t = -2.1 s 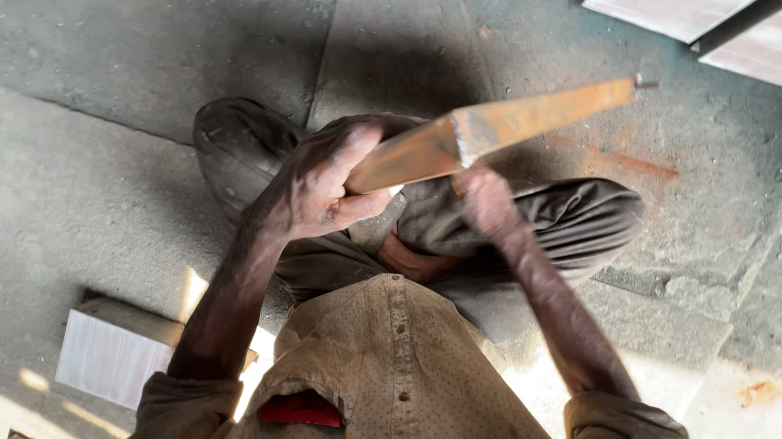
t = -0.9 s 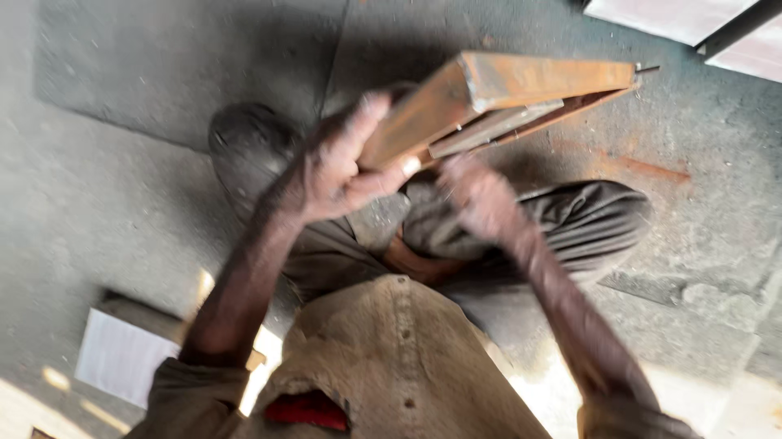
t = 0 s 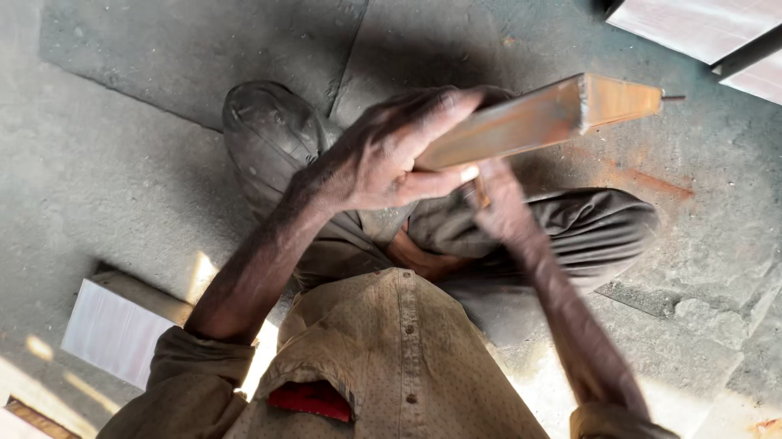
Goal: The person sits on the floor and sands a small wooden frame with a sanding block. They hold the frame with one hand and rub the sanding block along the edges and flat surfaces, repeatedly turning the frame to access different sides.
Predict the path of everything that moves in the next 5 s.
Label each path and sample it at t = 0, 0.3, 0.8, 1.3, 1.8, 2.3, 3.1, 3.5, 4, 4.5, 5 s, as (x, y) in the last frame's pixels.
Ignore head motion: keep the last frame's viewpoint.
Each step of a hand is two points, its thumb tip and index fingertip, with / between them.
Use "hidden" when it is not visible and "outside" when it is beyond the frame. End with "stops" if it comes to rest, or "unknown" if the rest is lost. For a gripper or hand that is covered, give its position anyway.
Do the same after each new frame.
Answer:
rusty rectangular frame panel: (538, 124) (540, 115) (530, 94) (518, 83) (514, 92) (501, 100) (477, 102) (476, 115) (464, 127) (454, 119) (454, 120)
orange-brown sanding pad: (481, 193) (482, 187) (427, 177) (446, 150) (477, 122) (417, 165) (454, 128) (468, 112) (574, 91) (557, 89) (557, 93)
left hand: (466, 172)/(480, 97) (466, 155)/(484, 75) (445, 114)/(447, 51) (437, 106)/(433, 47) (447, 113)/(439, 30) (421, 113)/(416, 39) (401, 115)/(372, 40) (398, 149)/(377, 79) (359, 163)/(337, 110) (351, 156)/(325, 96) (358, 153)/(331, 97)
right hand: (453, 189)/(457, 156) (464, 171)/(466, 157) (441, 161)/(438, 125) (431, 139)/(421, 129) (477, 125)/(465, 112) (414, 146)/(408, 141) (473, 133)/(466, 110) (499, 110)/(497, 87) (589, 88)/(580, 67) (585, 84)/(579, 67) (578, 89)/(575, 71)

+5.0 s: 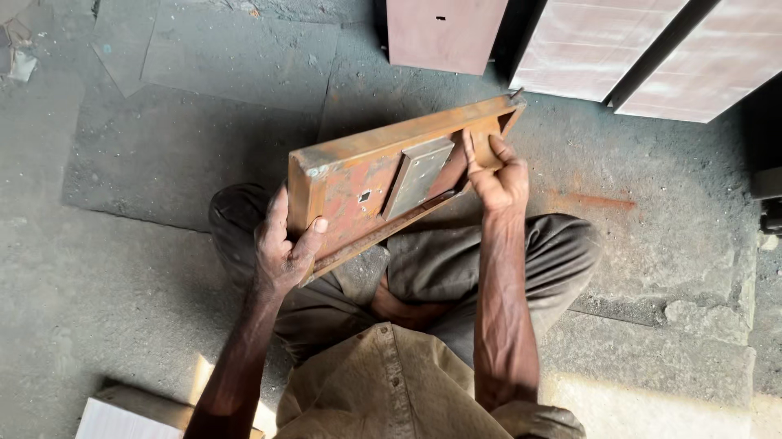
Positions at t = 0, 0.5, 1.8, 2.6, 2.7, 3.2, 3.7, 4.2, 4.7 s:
rusty rectangular frame panel: (397, 183) (413, 173) (394, 197) (392, 210) (392, 209) (391, 204) (383, 200) (383, 193) (383, 190)
orange-brown sanding pad: (486, 145) (388, 200) (472, 180) (464, 139) (469, 138) (470, 160) (473, 187) (444, 207) (445, 204)
left hand: (322, 226)/(291, 185) (344, 223)/(312, 182) (353, 265)/(306, 222) (336, 293)/(291, 249) (337, 293)/(291, 248) (331, 289)/(287, 246) (318, 271)/(272, 229) (319, 262)/(276, 220) (320, 257)/(278, 214)
right hand: (501, 139)/(495, 126) (399, 193)/(393, 171) (463, 181)/(468, 170) (458, 132)/(470, 113) (465, 140)/(475, 121) (464, 145)/(471, 131) (472, 200)/(467, 185) (452, 209)/(446, 200) (460, 204)/(455, 197)

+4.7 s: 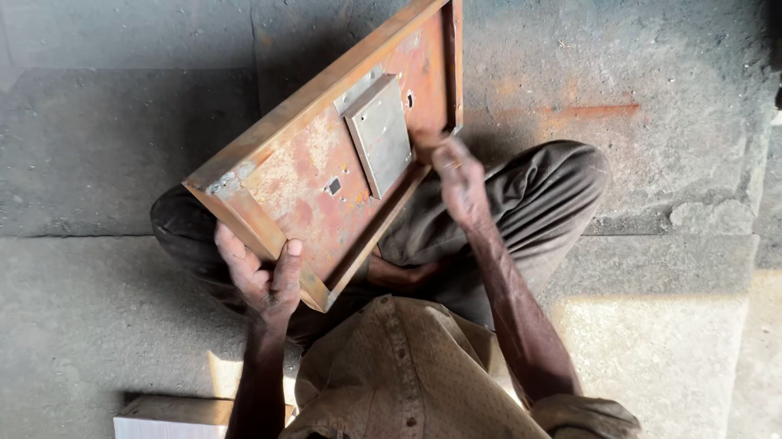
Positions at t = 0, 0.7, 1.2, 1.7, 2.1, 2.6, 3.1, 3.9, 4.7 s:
rusty rectangular frame panel: (349, 152) (358, 157) (363, 160) (355, 155) (339, 141) (339, 135) (349, 144) (337, 145) (329, 142)
orange-brown sanding pad: (425, 144) (430, 49) (438, 50) (438, 55) (402, 91) (405, 68) (415, 83) (429, 103) (430, 105)
left hand: (295, 246)/(232, 209) (305, 256)/(241, 216) (311, 263)/(258, 229) (298, 252)/(242, 214) (276, 229)/(225, 191) (275, 218)/(217, 173) (287, 229)/(228, 187) (263, 228)/(202, 190) (251, 224)/(188, 185)
right hand: (441, 142)/(435, 133) (419, 33)/outside (425, 52)/(433, 18) (432, 59)/(435, 15) (419, 88)/(387, 55) (412, 79)/(400, 38) (419, 60)/(436, 31) (412, 87)/(420, 95) (412, 97)/(425, 100)

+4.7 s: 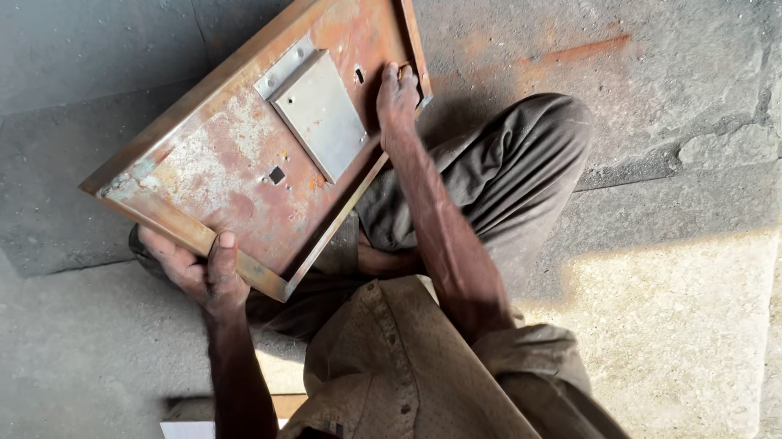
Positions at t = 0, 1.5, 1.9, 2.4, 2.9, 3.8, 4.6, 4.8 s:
rusty rectangular frame panel: (291, 137) (275, 131) (271, 130) stops
orange-brown sanding pad: (402, 73) (363, 65) (358, 76) (350, 71) (339, 56) (342, 23) (354, 19) outside
left hand: (224, 234)/(156, 205) (208, 207)/(153, 174) (211, 205)/(156, 170) (214, 204)/(157, 173) (213, 199)/(165, 171) (224, 204)/(170, 176) stops
right hand: (379, 69)/(397, 68) (380, 81)/(345, 43) (353, 79)/(312, 41) (355, 80)/(336, 30) (334, 55)/(303, 23) (312, 11)/outside (331, 16)/outside outside

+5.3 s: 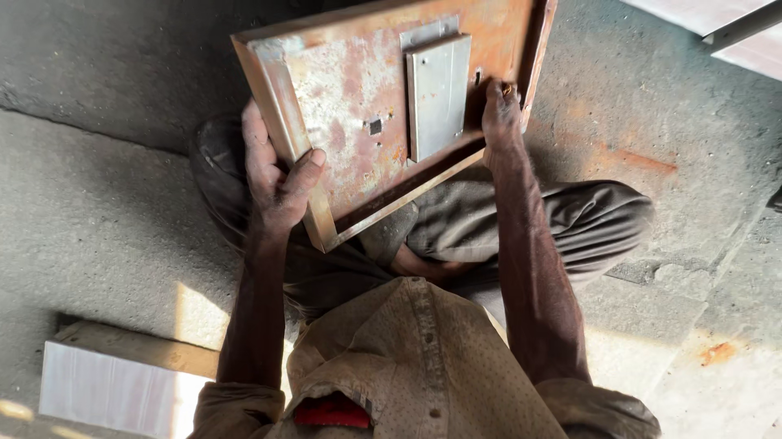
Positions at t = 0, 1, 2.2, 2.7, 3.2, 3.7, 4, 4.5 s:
orange-brown sanding pad: (508, 91) (509, 92) (466, 154) (483, 120) (467, 128) (472, 84) (473, 94) (468, 62)
left hand: (320, 156)/(270, 94) (310, 153)/(258, 84) (309, 140)/(253, 75) (310, 133)/(257, 74) (306, 134)/(258, 74) (306, 133)/(253, 72) (311, 135)/(260, 73) (309, 130)/(262, 69)
right hand: (492, 73)/(503, 82) (495, 92)/(496, 65) (476, 155)/(463, 126) (479, 128)/(461, 94) (483, 131)/(465, 100) (494, 104)/(480, 60) (479, 84)/(467, 46) (486, 73)/(463, 36)

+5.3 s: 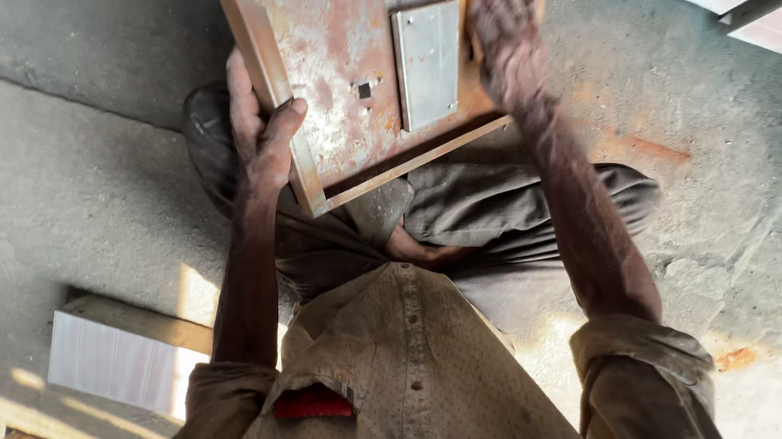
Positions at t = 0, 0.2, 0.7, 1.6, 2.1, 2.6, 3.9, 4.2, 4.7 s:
rusty rectangular frame panel: (391, 73) (398, 74) (396, 74) (402, 72) (405, 77) (403, 81) (412, 72) (409, 75) (403, 79)
orange-brown sanding pad: (477, 39) (476, 81) (465, 128) (474, 133) (438, 169) (469, 155) (378, 216) (507, 108) (453, 48)
left hand: (300, 108)/(251, 44) (300, 100)/(242, 42) (301, 103)/(249, 38) (316, 104)/(261, 46) (320, 113)/(271, 49) (319, 116)/(266, 51) (335, 108)/(277, 48) (319, 106)/(271, 46) (313, 116)/(264, 53)
right hand: (478, 78)/(467, 19) (480, 119)/(464, 73) (477, 129)/(467, 104) (493, 157)/(473, 130) (436, 193)/(445, 166) (478, 176)/(454, 150) (397, 221)/(363, 190) (520, 119)/(501, 92) (457, 55)/outside

